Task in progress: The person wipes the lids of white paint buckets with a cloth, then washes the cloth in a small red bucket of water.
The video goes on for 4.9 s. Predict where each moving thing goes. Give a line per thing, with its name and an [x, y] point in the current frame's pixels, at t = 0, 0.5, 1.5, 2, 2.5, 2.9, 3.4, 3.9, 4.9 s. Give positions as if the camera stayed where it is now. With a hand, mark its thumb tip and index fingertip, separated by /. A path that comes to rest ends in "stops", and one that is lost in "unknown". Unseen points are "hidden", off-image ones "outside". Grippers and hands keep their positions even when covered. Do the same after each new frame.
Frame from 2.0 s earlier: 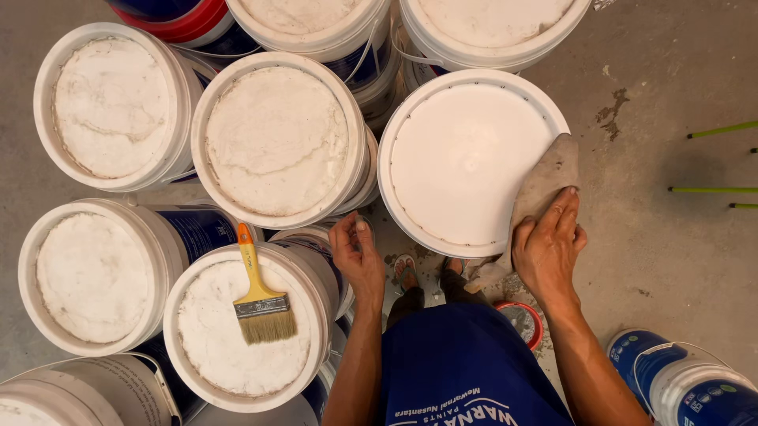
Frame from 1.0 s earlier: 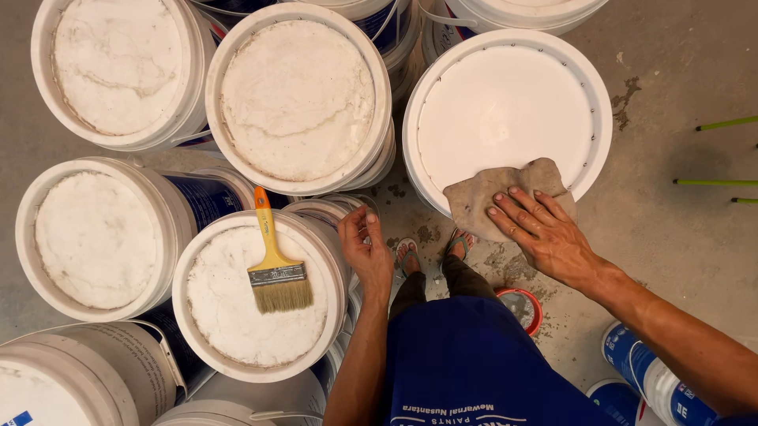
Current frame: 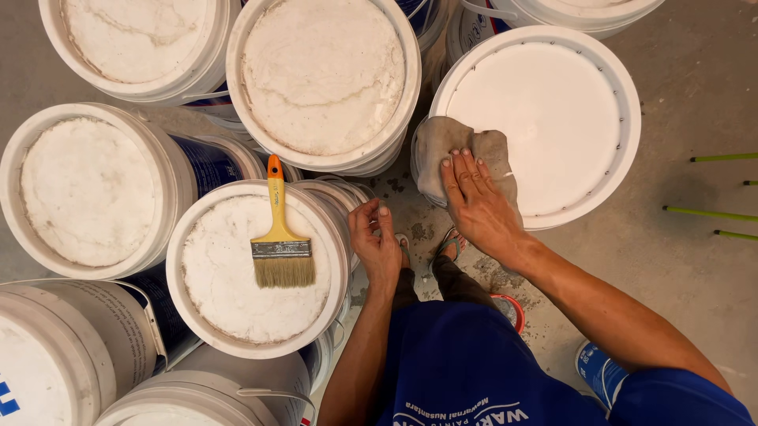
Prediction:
grey-brown cloth: [462, 163] [447, 126] [437, 138] [477, 74] [496, 194] [600, 174] [579, 120] [596, 139] [601, 156]
left hand: [382, 207]/[377, 200] [379, 218]/[378, 209] [391, 194]/[389, 186] [382, 202]/[380, 194] [413, 165]/[411, 157] [457, 127]/[437, 118] [446, 134]/[434, 119] [448, 134]/[434, 120] [453, 134]/[434, 121]
right hand: [456, 202]/[444, 166] [426, 138]/[421, 109] [423, 152]/[432, 152] [507, 28]/[516, 35] [502, 232]/[478, 220] [601, 211]/[598, 172] [597, 82]/[592, 47] [598, 109]/[612, 67] [606, 134]/[617, 105]

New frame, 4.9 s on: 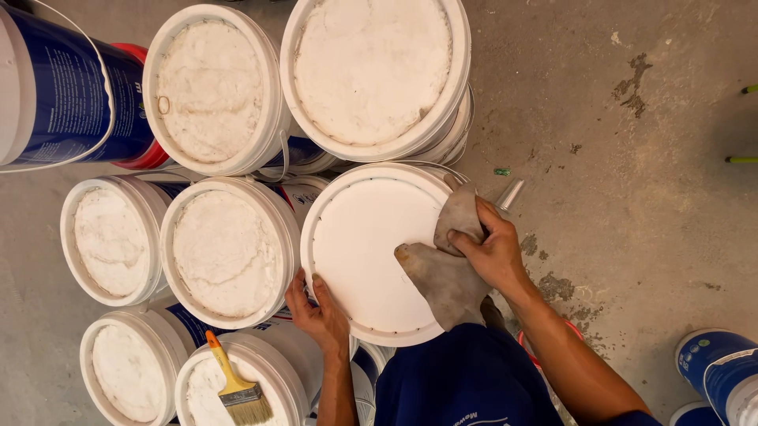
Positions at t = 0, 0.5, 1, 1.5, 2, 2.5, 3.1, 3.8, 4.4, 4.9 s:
grey-brown cloth: [451, 258] [441, 229] [447, 203] [422, 193] [434, 210] [433, 288] [401, 302] [376, 81] stops
white paint bucket with smooth lid: [388, 254] [388, 254] [388, 254] [388, 254] [388, 254] [388, 254] [388, 254] [388, 254] [382, 258] [420, 258]
left hand: [315, 280]/[301, 270] [316, 277]/[301, 268] [315, 279]/[301, 268] [315, 276]/[300, 267] [293, 317]/[295, 294] [288, 316]/[287, 296] [301, 317]/[310, 293] [281, 116]/[254, 106] [321, 275]/[333, 286] [335, 294]/[353, 305]
right hand: [451, 233]/[459, 198] [419, 193]/[412, 159] [371, 162]/[378, 159] [337, 216]/[336, 205] [390, 276]/[381, 242] [410, 362]/[398, 337] [364, 343]/[384, 370] outside [419, 180]/[435, 180] [469, 177]/[491, 196]

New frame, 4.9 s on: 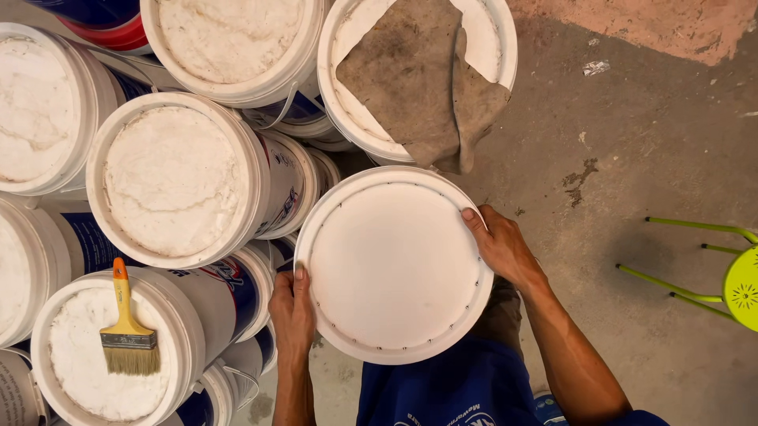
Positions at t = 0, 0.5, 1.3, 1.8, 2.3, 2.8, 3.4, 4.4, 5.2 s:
grey-brown cloth: [420, 83] [420, 83] [420, 83] [420, 83] [420, 83] [420, 79] [392, 75] [398, 59] [370, 61]
white paint bucket with smooth lid: [394, 265] [519, 296] [562, 219] [546, 205] stops
left hand: [298, 269]/[307, 285] [496, 323]/[460, 339] [538, 190]/[513, 203] [518, 182]/[502, 194] [452, 239]/[448, 239] [311, 172]/[307, 169] [333, 121]/[327, 110] [327, 134]/[324, 115] [340, 133]/[330, 116]
right hand: [467, 210]/[473, 232] [616, 242]/[581, 259] [613, 211]/[606, 220] [587, 196]/[583, 206] [517, 194]/[522, 184] [396, 120]/[394, 77] [352, 115]/[335, 75] [351, 68]/[344, 35] [349, 102]/[337, 67]

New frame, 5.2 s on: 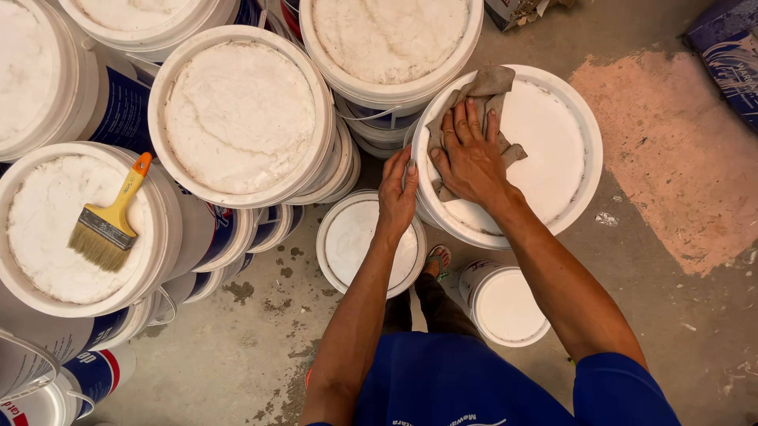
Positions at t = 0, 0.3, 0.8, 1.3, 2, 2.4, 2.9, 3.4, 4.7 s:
grey-brown cloth: [474, 130] [486, 205] [485, 132] [442, 127] [424, 124] [500, 229] [452, 220] [445, 191] [428, 190]
left hand: [412, 168]/[411, 148] [409, 171]/[409, 149] [408, 172]/[407, 152] [393, 184]/[394, 165] [365, 196]/[375, 176] [357, 219]/[366, 198] [372, 226]/[370, 214] [428, 244]/[420, 210] [426, 240]/[414, 197]
right hand: [436, 149]/[444, 115] [483, 248]/[467, 224] [464, 123]/[467, 98] [420, 141]/[410, 121] [422, 143]/[406, 112] [517, 277]/[484, 264] [473, 248]/[447, 220] [432, 230]/[410, 184] [411, 220]/[403, 183]

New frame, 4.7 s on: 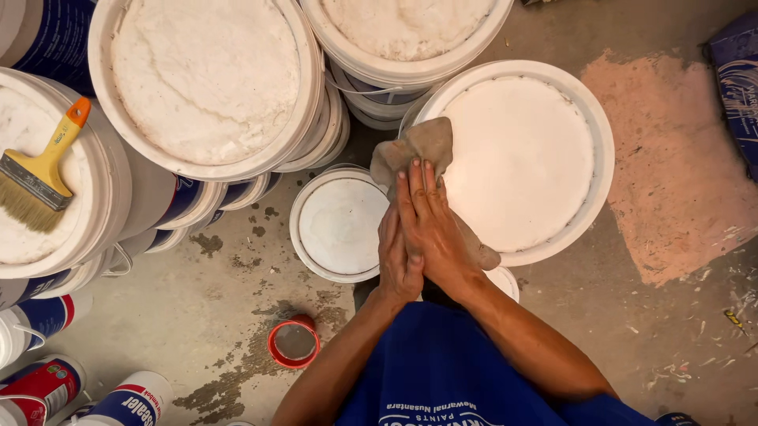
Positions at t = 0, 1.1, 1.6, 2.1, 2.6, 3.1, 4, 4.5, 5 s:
grey-brown cloth: [424, 180] [577, 182] [591, 176] [587, 175] [581, 202] [587, 187] [507, 257] [587, 168] [565, 106]
left hand: [416, 250]/[409, 195] [638, 195]/[608, 136] [631, 164]/[608, 115] [626, 201]/[613, 159] [620, 241]/[612, 222] [607, 233]/[612, 210] [491, 283]/[507, 276] [612, 188]/[611, 149] [588, 98]/[567, 66]
right hand: [401, 215]/[399, 174] [607, 136]/[609, 119] [593, 133]/[587, 97] [580, 200]/[580, 153] [571, 259]/[570, 223] [580, 243]/[583, 209] [459, 267]/[497, 266] [588, 165]/[598, 130] [561, 85]/[539, 73]

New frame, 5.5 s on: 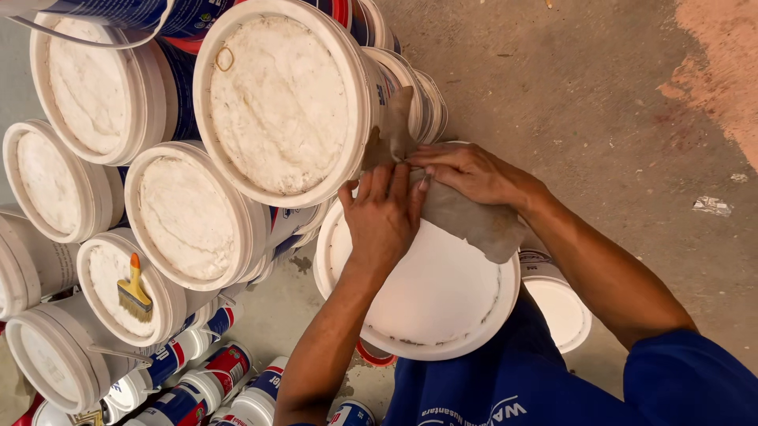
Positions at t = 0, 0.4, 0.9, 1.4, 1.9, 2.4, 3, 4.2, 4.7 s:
grey-brown cloth: [432, 183] [466, 199] [409, 190] [467, 232] [366, 288] [370, 263] [421, 265] [473, 295] [465, 272]
left hand: [422, 183]/[406, 166] [499, 215]/[480, 197] [373, 190]/[357, 176] [460, 288]/[453, 253] [306, 319]/[300, 304] [313, 324]/[310, 310] [324, 317]/[319, 299] [324, 305]/[321, 289] [324, 307]/[320, 290]
right hand: [431, 170]/[408, 161] [500, 225]/[480, 208] [379, 188]/[360, 176] [476, 279]/[477, 237] [352, 320]/[341, 289] [336, 240]/[341, 231] [385, 222]/[388, 200] [452, 282]/[479, 261] [434, 254]/[456, 223]

